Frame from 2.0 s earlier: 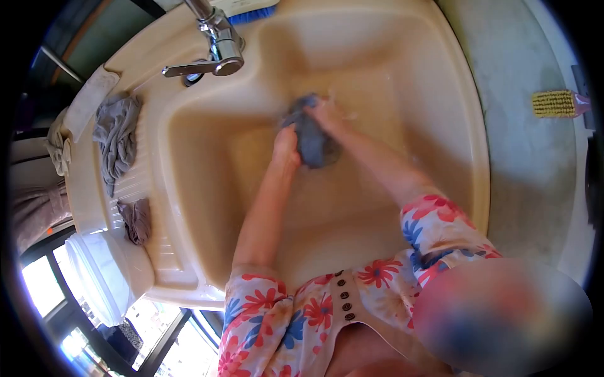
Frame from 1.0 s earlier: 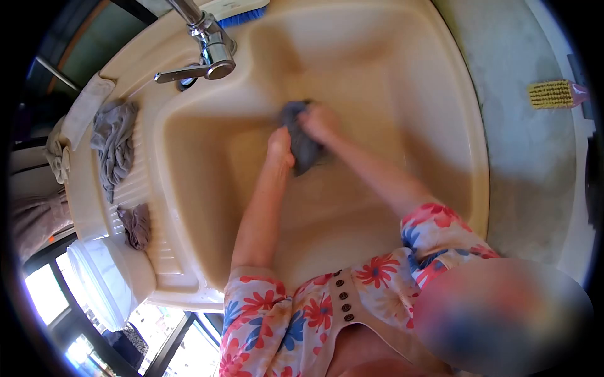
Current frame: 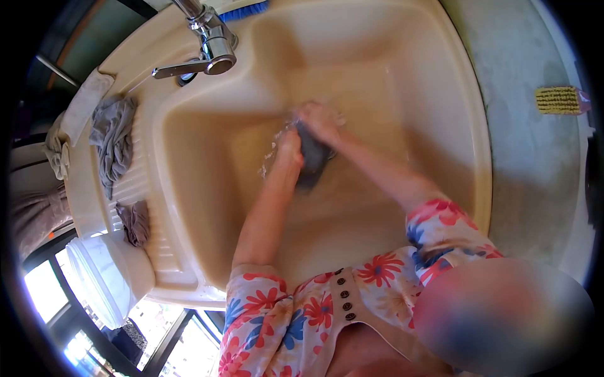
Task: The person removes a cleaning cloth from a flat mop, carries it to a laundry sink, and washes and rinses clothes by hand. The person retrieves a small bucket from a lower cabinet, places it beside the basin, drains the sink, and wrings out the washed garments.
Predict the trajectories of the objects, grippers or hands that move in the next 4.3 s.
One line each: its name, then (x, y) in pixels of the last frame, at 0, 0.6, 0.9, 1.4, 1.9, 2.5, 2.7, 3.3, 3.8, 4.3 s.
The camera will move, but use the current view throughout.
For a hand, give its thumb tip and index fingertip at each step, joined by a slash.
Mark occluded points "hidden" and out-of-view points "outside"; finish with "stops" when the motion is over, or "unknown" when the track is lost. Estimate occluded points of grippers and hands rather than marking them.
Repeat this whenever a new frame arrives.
blue-gray garment: (313, 156) (301, 144) (287, 150) (316, 119) (316, 129) (339, 129) (348, 127) (335, 177) (310, 190) (291, 174)
left hand: (300, 118)/(310, 120) (260, 132)/(264, 132) (292, 124)/(304, 132) (274, 124)/(282, 133) (249, 129)/(247, 128) (288, 160)/(284, 149) (304, 170)/(301, 158) (348, 175)/(331, 142) (312, 179)/(304, 140) (317, 160)/(332, 161)
right hand: (299, 121)/(306, 119) (347, 97)/(352, 86) (293, 148)/(296, 142) (343, 97)/(355, 89) (374, 104)/(377, 85) (364, 93)/(361, 85) (371, 156)/(367, 149) (376, 185)/(353, 157) (310, 188)/(305, 147) (297, 127)/(290, 114)

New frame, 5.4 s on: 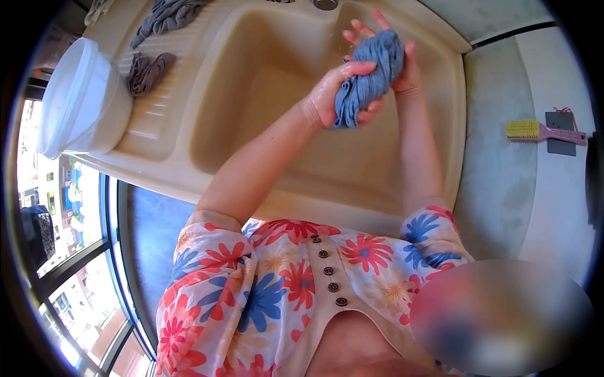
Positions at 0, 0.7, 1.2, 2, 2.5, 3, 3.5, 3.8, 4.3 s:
blue-gray garment: (370, 77) (333, 81) (206, 23) stops
small mauve-brown garment: (148, 73) (148, 73) (148, 73) (307, 79) (322, 111) (307, 103) (319, 113) (324, 102) (312, 96)
left hand: (371, 65)/(388, 88) (333, 100)/(314, 81) (192, 44)/(170, 24) (302, 65)/(300, 53) (315, 108)/(309, 101) (306, 91)/(314, 97) (311, 92)/(309, 90) (316, 82)/(315, 89) (313, 82)/(322, 85)
right hand: (403, 36)/(372, 19) (338, 58)/(337, 58) (337, 115)/(333, 117) (335, 81)/(330, 85) (348, 106)/(349, 102) (298, 104)/(303, 91) (338, 110)/(340, 106) (344, 94)/(347, 96) (308, 88)/(310, 96)

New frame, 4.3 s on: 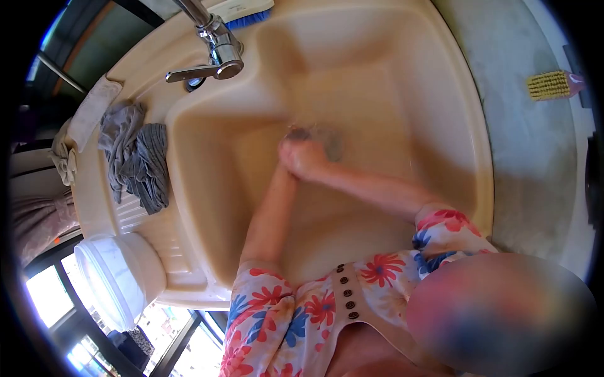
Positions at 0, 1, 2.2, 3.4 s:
small mauve-brown garment: (298, 136) hidden (324, 115) (309, 134)
left hand: (288, 130)/(298, 130) (306, 136)/(310, 130) (288, 125)/(294, 129) (288, 115)/(295, 113)
right hand: (285, 144)/(293, 149) (284, 144)/(289, 141) (352, 85)/(356, 85) (306, 110)/(309, 113)

